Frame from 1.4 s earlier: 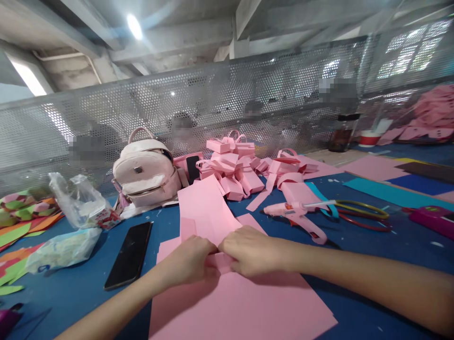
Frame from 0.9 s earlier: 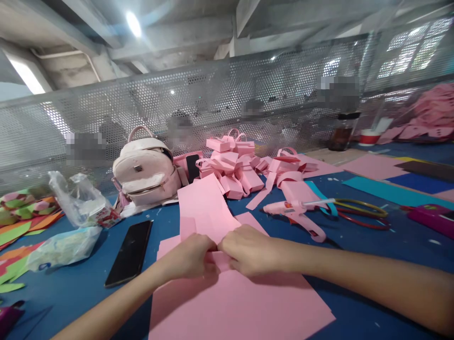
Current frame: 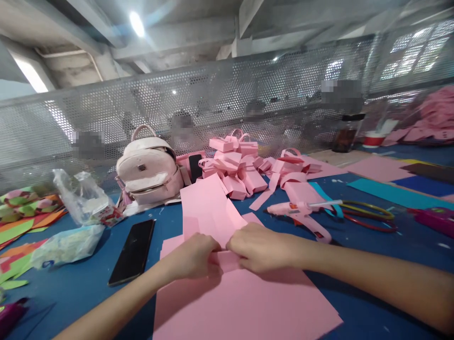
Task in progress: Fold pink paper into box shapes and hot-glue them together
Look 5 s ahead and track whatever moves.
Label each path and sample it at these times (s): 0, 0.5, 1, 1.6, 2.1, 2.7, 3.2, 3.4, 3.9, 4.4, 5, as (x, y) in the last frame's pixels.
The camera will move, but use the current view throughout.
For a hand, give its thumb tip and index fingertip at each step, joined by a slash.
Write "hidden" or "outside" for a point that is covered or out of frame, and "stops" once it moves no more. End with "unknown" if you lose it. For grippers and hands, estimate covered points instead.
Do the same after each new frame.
left hand: (212, 270)/(217, 270) (208, 270)/(219, 272) (208, 271)/(215, 273) (208, 272)/(216, 275) (209, 272)/(215, 276) (206, 272)/(213, 273) (216, 261)/(209, 267) (217, 263)/(212, 272) (211, 262)/(211, 268) (208, 262)/(211, 267) (206, 264)/(208, 268)
right hand: (245, 260)/(246, 263) (246, 259)/(244, 262) (251, 258)/(247, 258) (249, 255)/(246, 259) (250, 253)/(247, 257) (248, 251)/(247, 255) (233, 259)/(237, 265) (240, 261)/(236, 268) (243, 259)/(237, 268) (242, 261)/(238, 269) (235, 259)/(236, 265)

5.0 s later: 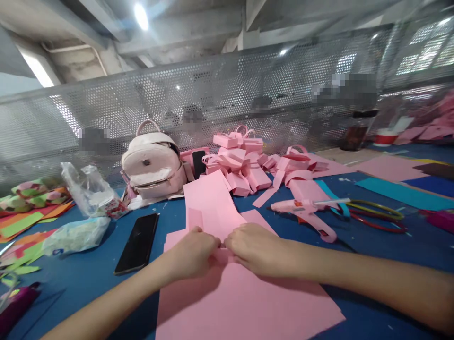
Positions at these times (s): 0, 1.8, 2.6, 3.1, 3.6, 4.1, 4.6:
folded pink paper box: (216, 232) (231, 264) (231, 249) (233, 256) (230, 269) stops
left hand: (209, 257)/(211, 262) (197, 247)/(210, 265) (201, 246)/(208, 256) (200, 245)/(206, 224) (198, 238)/(194, 248) (199, 242)/(188, 251) (201, 238)/(196, 250)

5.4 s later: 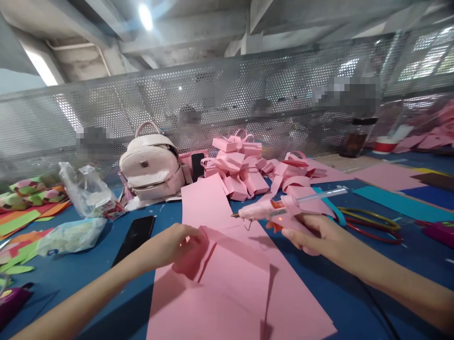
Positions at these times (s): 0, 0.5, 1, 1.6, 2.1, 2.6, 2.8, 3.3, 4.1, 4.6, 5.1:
folded pink paper box: (223, 272) (210, 226) (193, 239) (200, 211) stops
pink hot glue gun: (277, 212) (311, 204) (305, 195) (307, 220) (232, 251) (213, 238) (207, 236) (203, 234) (206, 232) (211, 225) (214, 224)
left hand: (194, 244)/(205, 247) (196, 263)/(198, 264) (213, 287)/(208, 290) (208, 246)/(216, 235) (196, 251)/(207, 238) (194, 260)/(205, 250) (191, 265)/(205, 250) (187, 273)/(201, 254) (189, 274)/(196, 261) (195, 272)/(200, 261) (194, 271)/(199, 264)
right hand: (276, 224)/(289, 238) (304, 215)/(327, 237) (296, 205)/(309, 230) (288, 237)/(293, 242) (233, 265)/(227, 266) (213, 252)/(199, 237) (208, 251)/(194, 237) (200, 247)/(194, 248) (202, 246)/(200, 248) (207, 240)/(205, 236) (211, 235)/(220, 238)

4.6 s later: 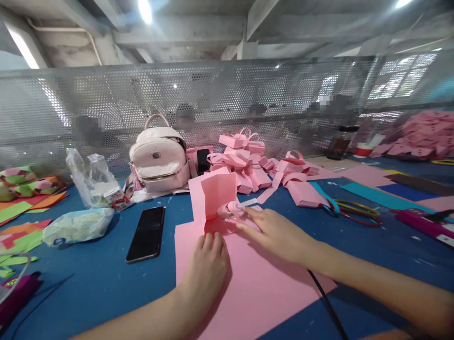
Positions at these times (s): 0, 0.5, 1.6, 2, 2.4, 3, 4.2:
pink hot glue gun: (233, 211) (235, 210) (237, 210) (237, 214) (236, 215) (243, 216) (289, 204)
left hand: (218, 253)/(220, 244) (217, 253)/(220, 247) (217, 245)/(223, 234) (216, 247)/(223, 234) (216, 247)/(221, 237) stops
right hand: (237, 221)/(230, 219) (238, 217)/(243, 221) (241, 218)/(236, 217) (239, 222)/(237, 229) (239, 222)/(239, 229) (248, 223)/(248, 224) (287, 214)/(310, 238)

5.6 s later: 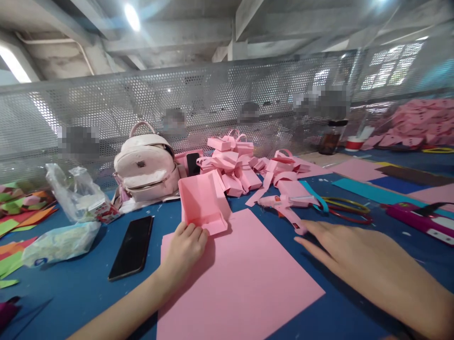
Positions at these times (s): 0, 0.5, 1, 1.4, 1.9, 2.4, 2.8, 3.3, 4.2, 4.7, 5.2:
folded pink paper box: (202, 206) (210, 216) (209, 222) (209, 226) (209, 226) (227, 232) (229, 281) (229, 286) (232, 282) (232, 293) (233, 294)
left hand: (198, 234)/(202, 238) (201, 242)/(204, 252) (198, 238)/(201, 249) (196, 244)/(206, 243) (199, 241)/(202, 249) (211, 250)/(211, 260) (204, 248)/(201, 264) (209, 255)/(201, 264) (209, 254)/(207, 266) (211, 254)/(207, 269) (210, 255)/(207, 272)

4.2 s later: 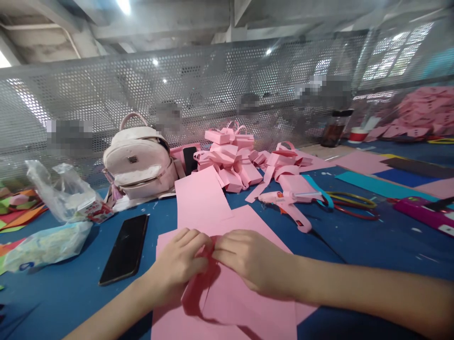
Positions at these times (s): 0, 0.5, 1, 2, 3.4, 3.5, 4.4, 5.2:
folded pink paper box: (233, 291) (233, 303) (234, 304) (234, 295) (233, 293) (233, 292) (238, 293) (238, 295)
left hand: (207, 260)/(204, 272) (209, 259)/(204, 276) (207, 261)/(204, 279) (207, 262)/(203, 277) (207, 265)/(203, 282) (205, 265)/(203, 282) (208, 267)/(204, 285) (204, 267)/(204, 279)
right hand: (227, 263)/(213, 265) (220, 282)/(217, 287) (218, 305)/(208, 300) (221, 269)/(220, 269) (225, 264)/(225, 269) (222, 272)/(220, 274) (226, 262)/(224, 267) (220, 285)/(218, 286)

